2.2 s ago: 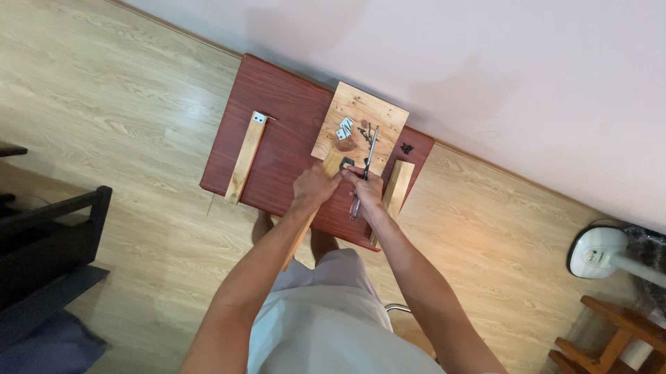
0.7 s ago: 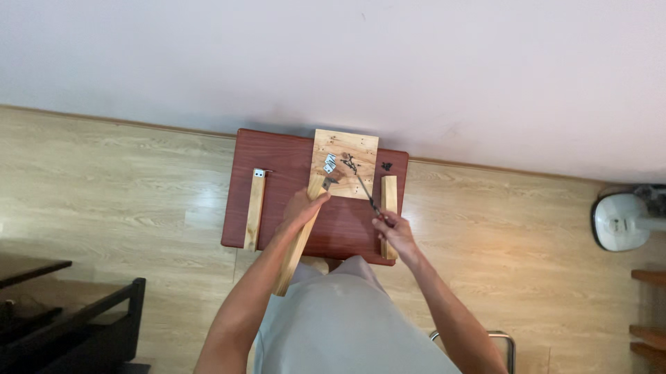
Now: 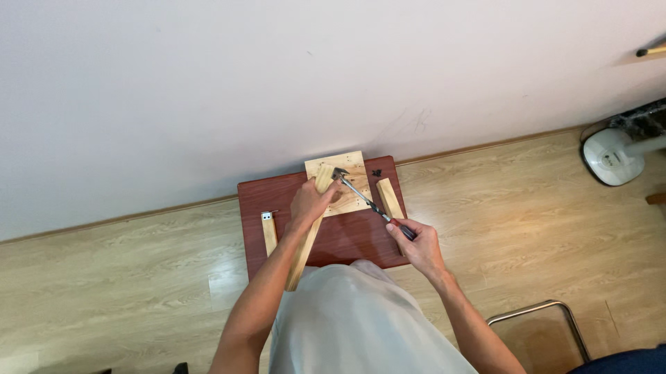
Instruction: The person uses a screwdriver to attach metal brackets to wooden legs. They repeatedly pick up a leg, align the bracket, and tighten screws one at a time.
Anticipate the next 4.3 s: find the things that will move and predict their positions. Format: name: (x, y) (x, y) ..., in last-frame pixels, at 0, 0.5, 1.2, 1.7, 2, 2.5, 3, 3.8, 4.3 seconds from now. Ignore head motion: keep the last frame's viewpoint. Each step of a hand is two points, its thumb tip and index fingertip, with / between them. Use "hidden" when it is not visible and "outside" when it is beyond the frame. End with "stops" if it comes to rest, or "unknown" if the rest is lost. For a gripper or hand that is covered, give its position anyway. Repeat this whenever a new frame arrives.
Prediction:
screwdriver: (377, 210) (387, 212) (396, 229) (410, 243) (416, 247) (418, 255) (415, 254) (413, 252) (413, 248)
wooden leg: (309, 229) (319, 224) (320, 230) (336, 232) (343, 232) (346, 234) (342, 236) stops
metal angle bracket: (340, 172) (358, 174) (372, 196) (385, 204) (393, 208) (398, 212) (393, 214) (388, 214) (387, 213)
left hand: (341, 183)/(326, 189) (358, 185)/(340, 185) (365, 202)/(350, 197) (379, 210)/(366, 204) (387, 214)/(373, 208) (390, 219)/(379, 211) (386, 221)/(372, 215) stops
right hand: (391, 226)/(392, 224) (400, 227)/(397, 232) (405, 250)/(415, 244) (418, 262)/(423, 261) (426, 267)/(428, 269) (428, 269)/(419, 278) (424, 271)/(428, 277) (420, 270)/(427, 272) (420, 267)/(433, 264)

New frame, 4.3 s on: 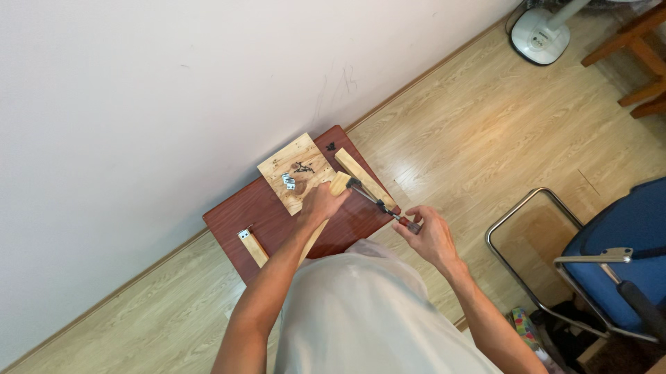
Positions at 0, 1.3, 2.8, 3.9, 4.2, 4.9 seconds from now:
screwdriver: (387, 210) (358, 164) (324, 147) (304, 157) (313, 163) (362, 167)
wooden leg: (316, 225) (321, 226) (304, 228) (305, 234) (309, 227) (353, 169)
metal angle bracket: (354, 183) (351, 174) (299, 180) (298, 167) (298, 166) hidden
left hand: (351, 192)/(337, 192) (348, 183)/(334, 184) (304, 186)/(309, 202) (299, 196)/(309, 210) (298, 194)/(308, 205) (351, 156)/(345, 172)
right hand: (398, 225)/(410, 217) (355, 177)/(356, 183) (321, 157)/(323, 153) (302, 168)/(307, 165) (306, 177)/(312, 178) (358, 185)/(368, 174)

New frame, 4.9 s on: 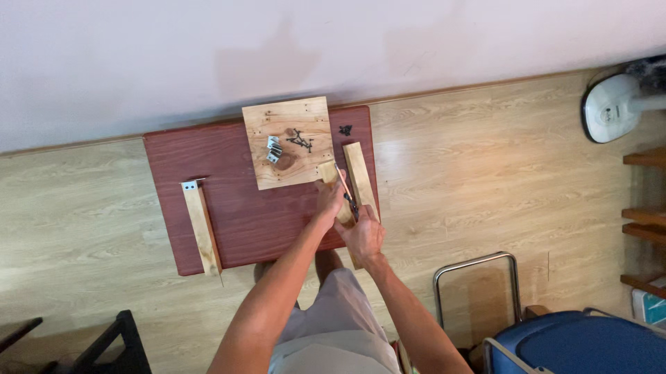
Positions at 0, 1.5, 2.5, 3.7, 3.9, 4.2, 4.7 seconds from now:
screwdriver: (350, 199) (303, 210) (315, 223) (343, 272) (343, 276) (345, 275) (350, 280)
wooden leg: (338, 203) (351, 208) stops
wooden leg: (201, 228) (212, 228) (235, 221) (242, 260) (246, 264) (249, 268) (254, 273)
left hand: (343, 173)/(327, 180) (235, 225)/(216, 228) (241, 207)/(243, 193) (287, 217)/(282, 198) (300, 227)/(284, 211) (305, 231)/(287, 219) (311, 234)/(300, 221)
right hand: (336, 221)/(353, 211) (305, 223)/(309, 216) (322, 244)/(323, 237) (351, 306)/(354, 289) (350, 309)/(355, 293) (352, 309)/(358, 294) (354, 311)/(360, 296)

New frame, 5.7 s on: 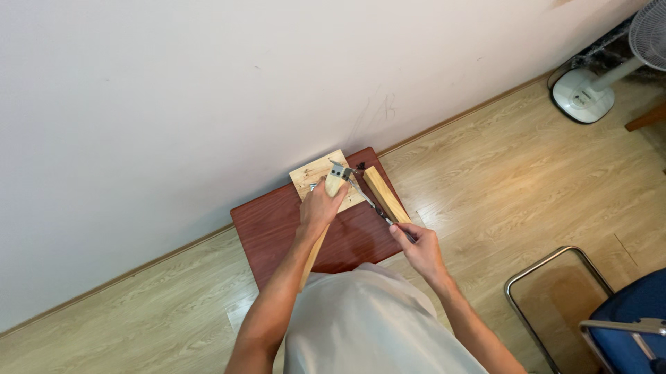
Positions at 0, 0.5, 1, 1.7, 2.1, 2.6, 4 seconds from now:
left hand: (348, 186)/(330, 183) (349, 194)/(338, 194) (350, 196)/(337, 193) (349, 199)/(336, 195) (350, 198)/(343, 200) (348, 202)/(336, 198) (351, 204)/(342, 200)
right hand: (392, 226)/(395, 229) (395, 230)/(396, 245) (397, 233)/(403, 230) (396, 240)/(402, 233) (403, 235)/(385, 243) (396, 242)/(403, 238) (401, 240)/(401, 244)

